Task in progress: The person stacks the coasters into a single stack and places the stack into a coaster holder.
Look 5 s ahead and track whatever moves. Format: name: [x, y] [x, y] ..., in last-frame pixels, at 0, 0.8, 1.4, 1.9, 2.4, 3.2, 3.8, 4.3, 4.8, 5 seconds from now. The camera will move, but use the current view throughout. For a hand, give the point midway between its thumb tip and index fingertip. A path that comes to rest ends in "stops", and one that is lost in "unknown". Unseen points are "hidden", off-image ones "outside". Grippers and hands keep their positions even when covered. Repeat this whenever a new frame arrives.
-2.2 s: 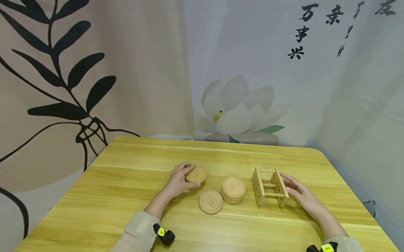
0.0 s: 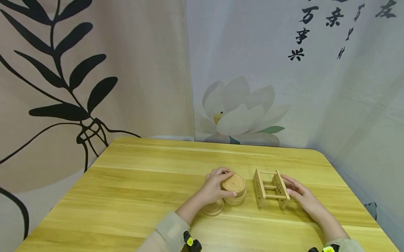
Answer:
round wooden coaster: [213, 206] [213, 206] [213, 206] [213, 206] [213, 206] [213, 206] [212, 203] [212, 203] [210, 200] [209, 198]
left hand: [232, 182] [234, 186] [232, 187] [220, 187] [214, 193] [208, 202] [209, 203] [208, 202] [207, 199] [205, 197]

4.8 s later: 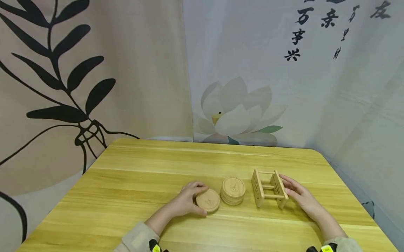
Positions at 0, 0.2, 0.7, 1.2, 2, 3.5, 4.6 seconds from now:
round wooden coaster: [208, 200] [207, 198] [208, 192] [216, 186] [227, 184] [234, 183] [234, 185]
left hand: [205, 199] [204, 198] [205, 191] [213, 185] [224, 184] [231, 182] [225, 179]

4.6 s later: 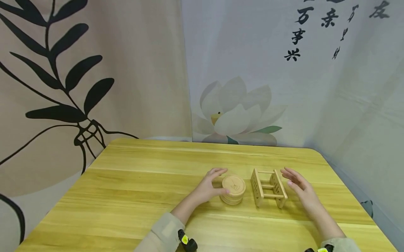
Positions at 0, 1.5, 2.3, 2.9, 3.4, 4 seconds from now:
right hand: [282, 174] [244, 184] [236, 185] [234, 188] [233, 190] [233, 191]

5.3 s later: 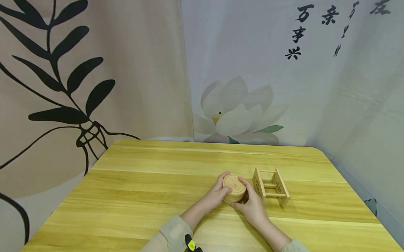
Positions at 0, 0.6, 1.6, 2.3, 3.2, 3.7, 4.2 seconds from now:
right hand: [232, 191] [232, 191] [231, 190] [232, 188] [234, 186] stops

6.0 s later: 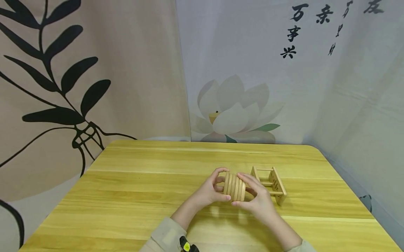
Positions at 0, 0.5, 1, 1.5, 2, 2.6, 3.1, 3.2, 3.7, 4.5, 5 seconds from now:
stack of round wooden coasters: [234, 187] [236, 186] [240, 182] [248, 175] [257, 171] [266, 168] [271, 169] [272, 170] [271, 171] [271, 173] [271, 176]
left hand: [227, 183] [229, 182] [234, 178] [241, 173] [251, 167] [260, 164] [265, 166] [266, 166] [266, 167] [266, 170] [266, 172]
right hand: [231, 188] [232, 186] [236, 182] [244, 176] [253, 171] [262, 167] unknown

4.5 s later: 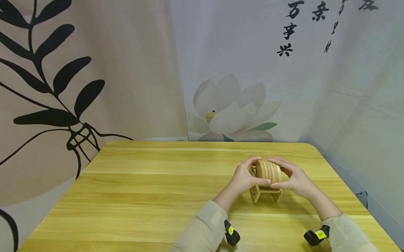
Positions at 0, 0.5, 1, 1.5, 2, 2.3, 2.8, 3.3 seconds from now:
left hand: [263, 169] [263, 171] [263, 172] [262, 174] [262, 173] [261, 173] [261, 172] [255, 165]

